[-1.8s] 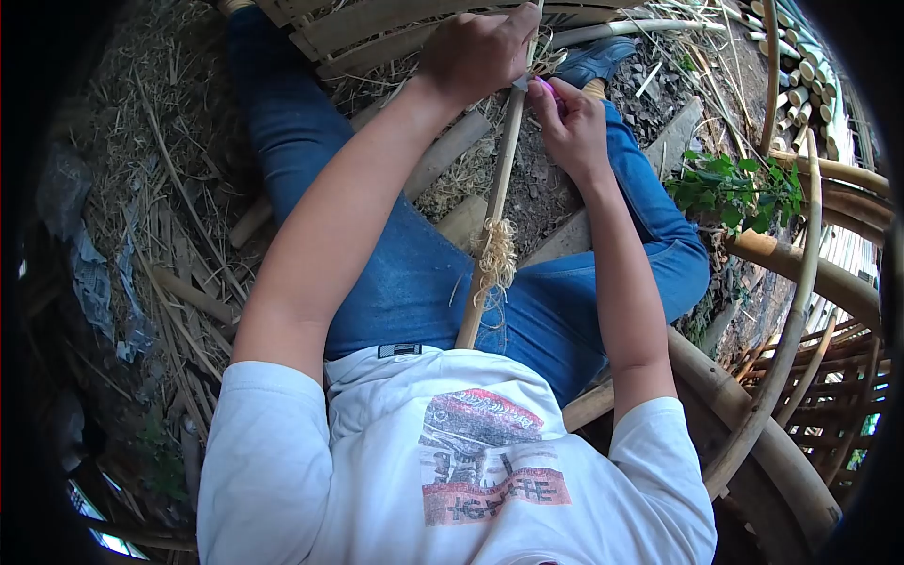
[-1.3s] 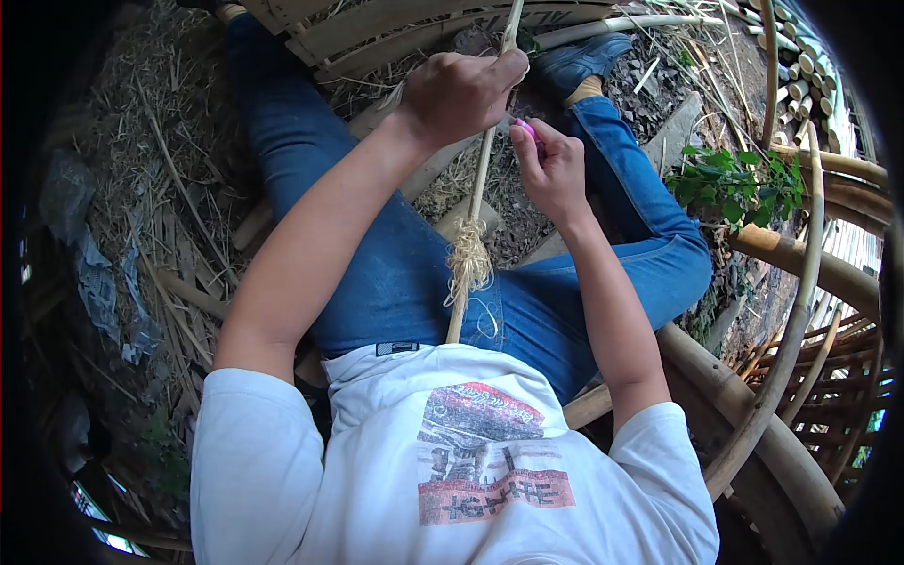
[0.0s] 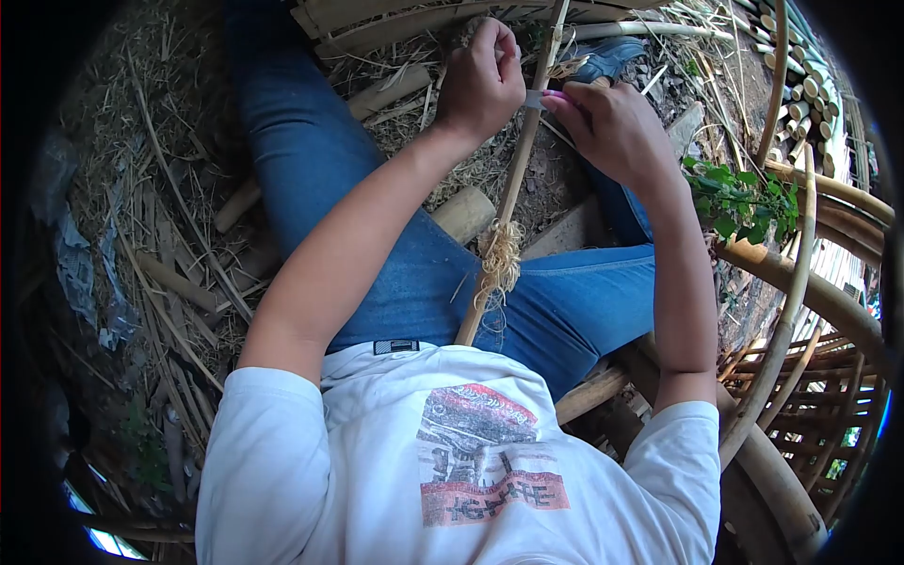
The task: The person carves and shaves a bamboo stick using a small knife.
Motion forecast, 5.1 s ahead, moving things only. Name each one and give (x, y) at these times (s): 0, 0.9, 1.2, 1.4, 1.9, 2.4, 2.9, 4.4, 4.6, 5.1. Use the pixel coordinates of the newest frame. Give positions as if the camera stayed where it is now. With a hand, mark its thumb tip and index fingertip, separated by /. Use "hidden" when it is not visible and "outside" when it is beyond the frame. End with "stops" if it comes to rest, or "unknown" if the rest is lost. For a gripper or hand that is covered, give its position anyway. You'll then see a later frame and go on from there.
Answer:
small knife with pink handle: (538, 97) (537, 126) (537, 115) (539, 98) (538, 87) (539, 87) (534, 106) (546, 91) stops
left hand: (518, 49)/(507, 51) (518, 73)/(516, 71) (519, 59)/(515, 58) (520, 51)/(521, 46) (512, 42)/(513, 41) (517, 36)/(508, 41) (512, 53)/(504, 59) (550, 40)/(547, 35) (538, 44)/(532, 44) (532, 29)/(524, 34)
right hand: (545, 103)/(564, 108) (540, 134)/(561, 143) (539, 122)/(562, 136) (542, 103)/(567, 119) (545, 92)/(567, 102) (543, 91)/(564, 98) (539, 112)/(561, 119) (545, 97)/(567, 119) (541, 102)/(562, 121) (542, 94)/(562, 113)

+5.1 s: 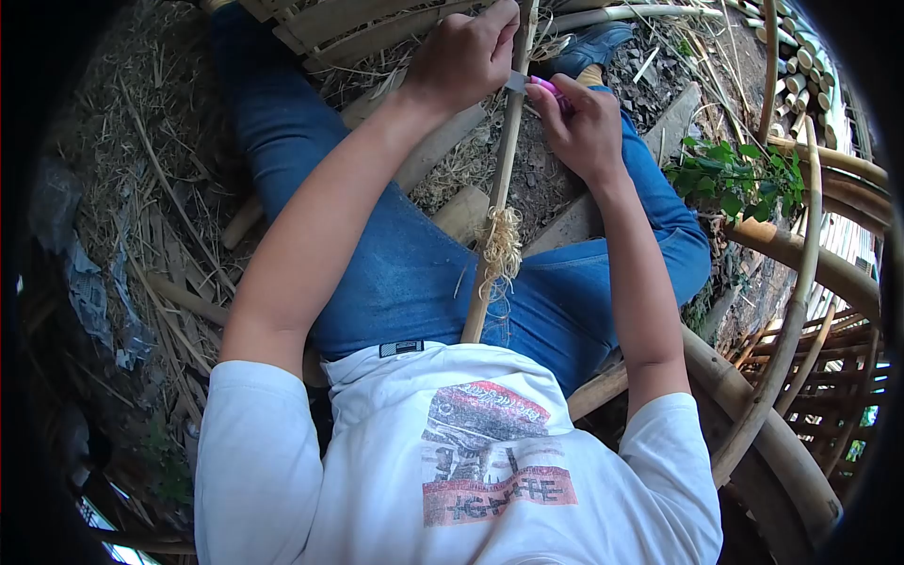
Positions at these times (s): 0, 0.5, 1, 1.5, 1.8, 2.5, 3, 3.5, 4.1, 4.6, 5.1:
small knife with pink handle: (523, 82) (518, 91) (511, 145) (511, 171) (521, 102) (513, 92) (511, 122) (520, 70) (522, 73) (522, 116) (518, 81)
left hand: (508, 23)/(500, 29) (503, 36)/(493, 43) (500, 88)/(486, 99) (495, 116)/(478, 130) (499, 44)/(485, 58) (487, 44)/(475, 59) (485, 69)/(478, 78) (502, 20)/(503, 16) (507, 25)/(508, 24) (514, 63)/(513, 63) (517, 28)/(498, 35)
right hand: (526, 87)/(550, 104) (524, 98)/(547, 111) (515, 154)/(537, 165) (516, 179)/(543, 186) (528, 107)/(557, 116) (520, 100)/(552, 102) (516, 131)/(548, 144) (524, 74)/(548, 90) (525, 81)/(544, 98) (521, 121)/(541, 139) (518, 86)/(542, 104)

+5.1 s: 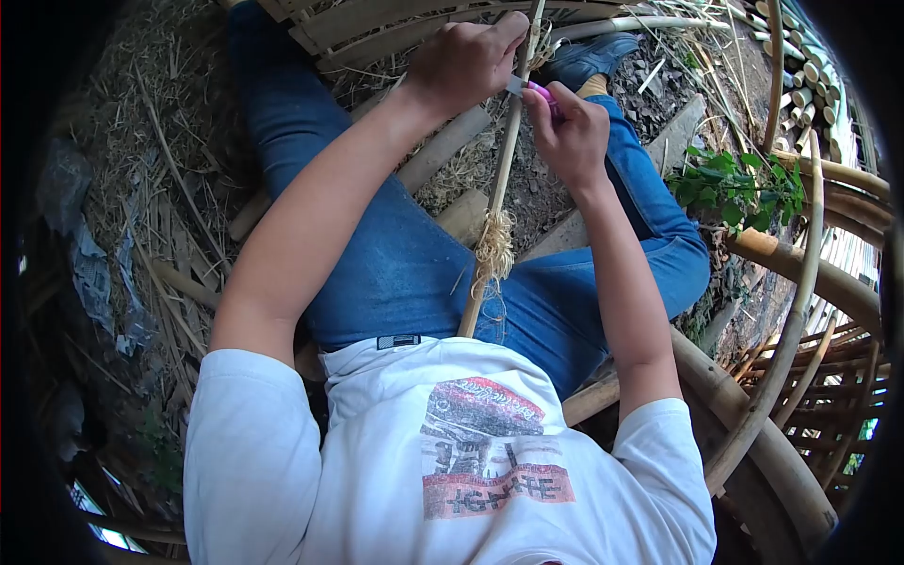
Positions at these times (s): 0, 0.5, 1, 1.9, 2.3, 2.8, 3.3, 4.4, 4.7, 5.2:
small knife with pink handle: (520, 86) (514, 118) (497, 161) (503, 82) (513, 96) (526, 85) (524, 88) (519, 122) (525, 109) (524, 132)
left hand: (520, 35)/(502, 42) (500, 69)/(502, 69) (482, 110)/(480, 114) (512, 35)/(491, 37) (513, 43)/(505, 35) (516, 34)/(513, 25) (512, 40)/(507, 37) (502, 73)/(509, 72) (511, 62)/(518, 59) (512, 84)/(515, 79)
right hand: (521, 91)/(543, 110) (514, 124)/(536, 142) (502, 169)/(528, 182) (510, 76)/(523, 91) (521, 92)/(534, 112) (532, 84)/(551, 101) (526, 87)/(557, 106) (518, 121)/(549, 140) (522, 116)/(549, 134) (523, 135)/(553, 155)

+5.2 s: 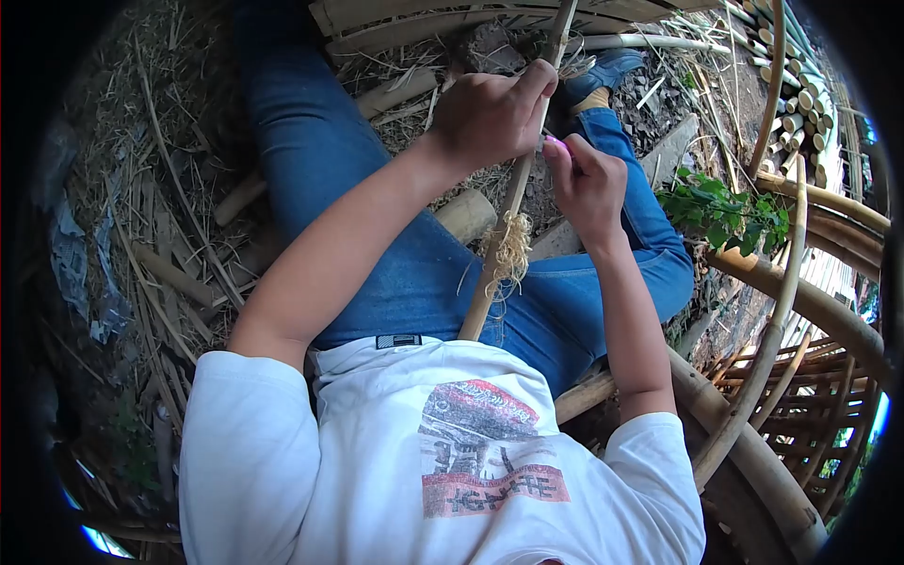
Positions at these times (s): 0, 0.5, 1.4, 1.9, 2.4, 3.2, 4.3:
small knife with pink handle: (542, 140) (541, 103) (537, 135) (551, 107) (549, 117) (559, 119) (559, 130)
left hand: (537, 92)/(543, 87) (458, 147)/(451, 137) (401, 51)/(383, 41) (399, 55)/(378, 47) stops
right hand: (540, 142)/(565, 165) (551, 107)/(563, 119) (546, 138)/(565, 149) (563, 112)/(575, 122) (559, 123)/(562, 128) (572, 124)/(579, 129) (574, 129)/(590, 135)

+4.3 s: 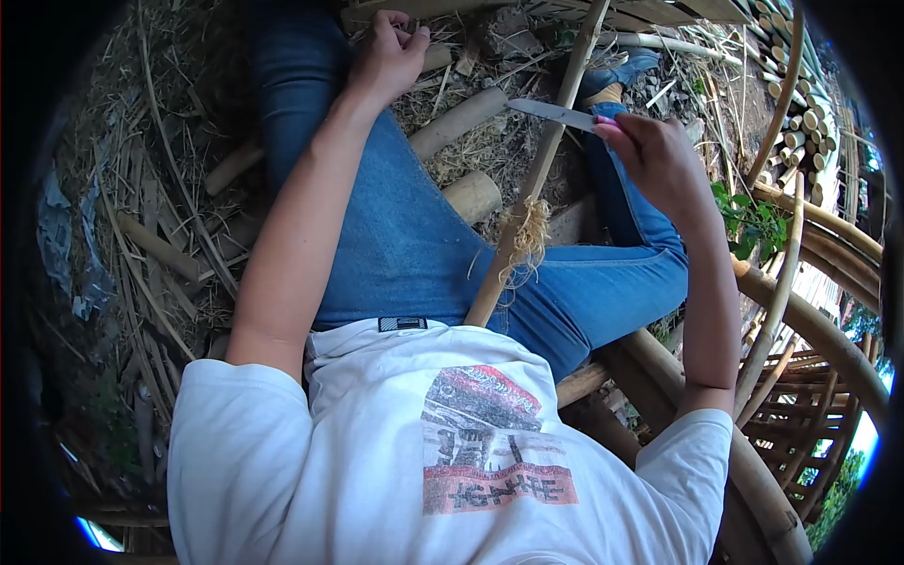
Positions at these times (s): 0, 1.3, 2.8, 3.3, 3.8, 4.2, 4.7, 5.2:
small knife with pink handle: (585, 121) (587, 91) (551, 130) (560, 137) (570, 86) stops
left hand: (422, 31)/(399, 22) (423, 31)/(399, 20) (425, 34)/(399, 20) (427, 30)/(409, 20) (572, 80)/(553, 77) (581, 74)/(550, 57) (567, 81)/(537, 79) (570, 82)/(545, 85)
right hand: (602, 123)/(613, 130) (596, 108)/(601, 111) (575, 113)/(580, 116) (577, 133)/(582, 137) (580, 89)/(581, 93) (578, 87)/(575, 90) (586, 88)/(570, 86) (584, 93)/(573, 90)

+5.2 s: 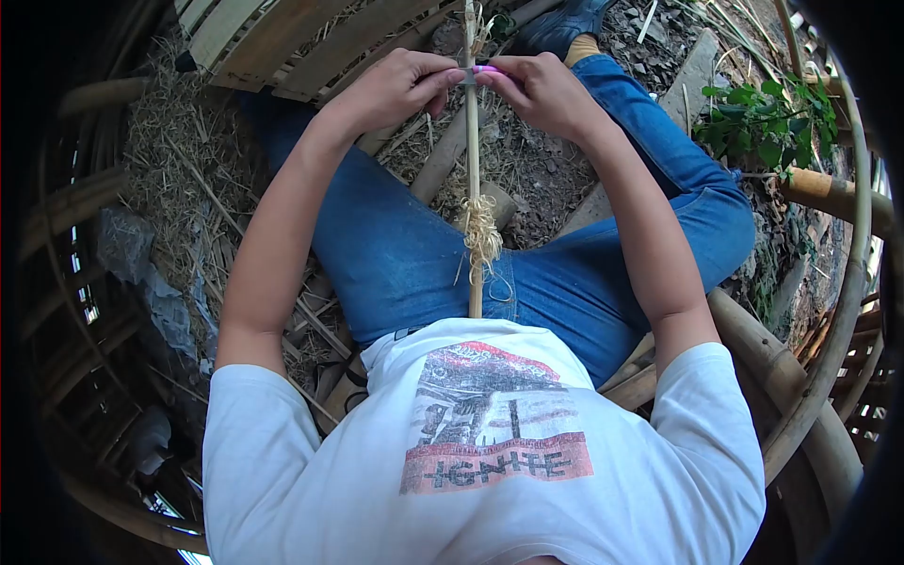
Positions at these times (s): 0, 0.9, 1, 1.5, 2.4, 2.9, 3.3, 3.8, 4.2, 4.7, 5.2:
small knife with pink handle: (473, 73) (469, 74) (467, 63) (467, 89) (471, 74) (471, 116) (478, 70) (481, 63) (485, 96) (477, 70) (479, 83)
left hand: (460, 78)/(453, 90) (453, 76)/(443, 94) (457, 64)/(446, 82) (457, 94)/(451, 109) (459, 78)/(459, 86) (461, 119)/(462, 127) (468, 69)/(461, 88) (471, 62)/(464, 79) (473, 95)/(466, 112) (467, 72)/(462, 90) (470, 84)/(467, 105)
right hand: (479, 78)/(482, 79) (477, 79)/(483, 76) (477, 68)/(484, 66) (474, 94)/(484, 89) (479, 79)/(486, 79) (480, 121)/(492, 120) (485, 74)/(497, 69) (488, 67)/(502, 66) (491, 101)/(506, 105) (484, 74)/(503, 71) (487, 88)/(504, 82)

